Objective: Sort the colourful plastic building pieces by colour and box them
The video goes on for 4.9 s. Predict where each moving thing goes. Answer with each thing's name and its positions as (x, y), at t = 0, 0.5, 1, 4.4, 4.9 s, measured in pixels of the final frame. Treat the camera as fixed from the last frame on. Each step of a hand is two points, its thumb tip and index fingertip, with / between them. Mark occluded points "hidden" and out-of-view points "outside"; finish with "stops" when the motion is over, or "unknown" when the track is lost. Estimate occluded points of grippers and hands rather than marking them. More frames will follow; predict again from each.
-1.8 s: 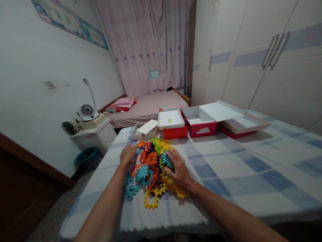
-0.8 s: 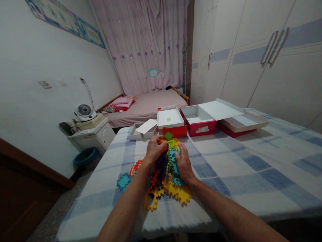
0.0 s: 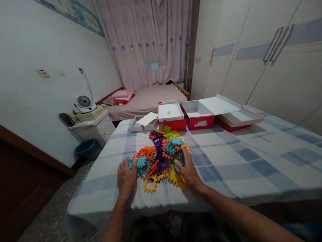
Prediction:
pile of colourful plastic building pieces: (160, 160) (167, 154) (170, 155) (173, 157) (173, 157)
left hand: (134, 161)/(131, 157) (163, 151)/(160, 146) (178, 142)/(180, 138) (140, 172)/(144, 167) (174, 197)/(169, 166)
right hand: (176, 160)/(181, 147) (177, 154)/(178, 145) (194, 157)/(195, 144) (231, 130)/(231, 129) (212, 144)/(210, 138)

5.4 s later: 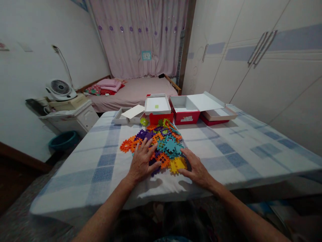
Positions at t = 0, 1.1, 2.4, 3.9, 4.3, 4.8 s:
solid yellow square piece: (179, 163) (189, 161) (226, 143) stops
left hand: (160, 159)/(157, 143) (129, 143)/(131, 143) (134, 144)/(135, 141) (139, 144)/(142, 142) (141, 147)/(144, 144) (140, 146)/(143, 146)
right hand: (179, 168)/(180, 150) (188, 165)/(187, 154) (158, 147)/(159, 135) (206, 135)/(206, 132) (173, 157)/(169, 152) (164, 166)/(165, 155)

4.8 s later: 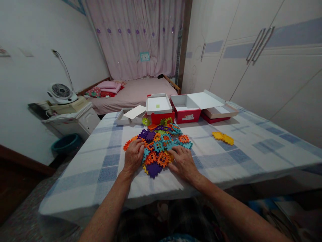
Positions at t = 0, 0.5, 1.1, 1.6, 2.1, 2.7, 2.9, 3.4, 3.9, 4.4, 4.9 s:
yellow toothed frame piece: hidden (169, 155) (164, 153) (187, 137) (215, 136) stops
left hand: (143, 145)/(146, 145) (143, 145)/(146, 146) (143, 145)/(146, 146) (143, 145)/(145, 145) (143, 145)/(145, 145) (143, 145)/(145, 145) (146, 147)/(148, 145) (151, 150)/(151, 141) (148, 148)/(150, 143) (146, 148)/(148, 144) (144, 149)/(148, 146)
right hand: (168, 164)/(168, 153) (169, 160)/(168, 151) (169, 157)/(168, 155) (189, 139)/(188, 136) (188, 154)/(188, 153) (166, 170)/(169, 162) (171, 148)/(172, 142) (155, 143)/(152, 137) (169, 141)/(170, 138) (165, 140)/(167, 137) (168, 137)/(166, 134)

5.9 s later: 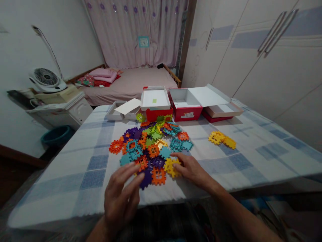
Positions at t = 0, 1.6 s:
yellow square window piece: (172, 167) (199, 154)
left hand: (138, 185)/(147, 176) (125, 153)/(127, 146)
right hand: (176, 162)/(171, 154) (201, 153)/(199, 151)

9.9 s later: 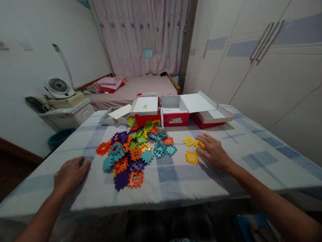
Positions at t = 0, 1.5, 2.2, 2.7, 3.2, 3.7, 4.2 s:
yellow toothed frame piece: hidden hidden hidden hidden (156, 132) (159, 134) (193, 134)
left hand: (89, 158)/(85, 157) (101, 151)/(102, 149) unknown
right hand: (199, 148)/(196, 139) (180, 132)/(178, 128) (161, 138)/(158, 133) (160, 139)/(158, 136) (157, 138)/(153, 131) (161, 136)/(158, 132) (194, 131)/(191, 130)

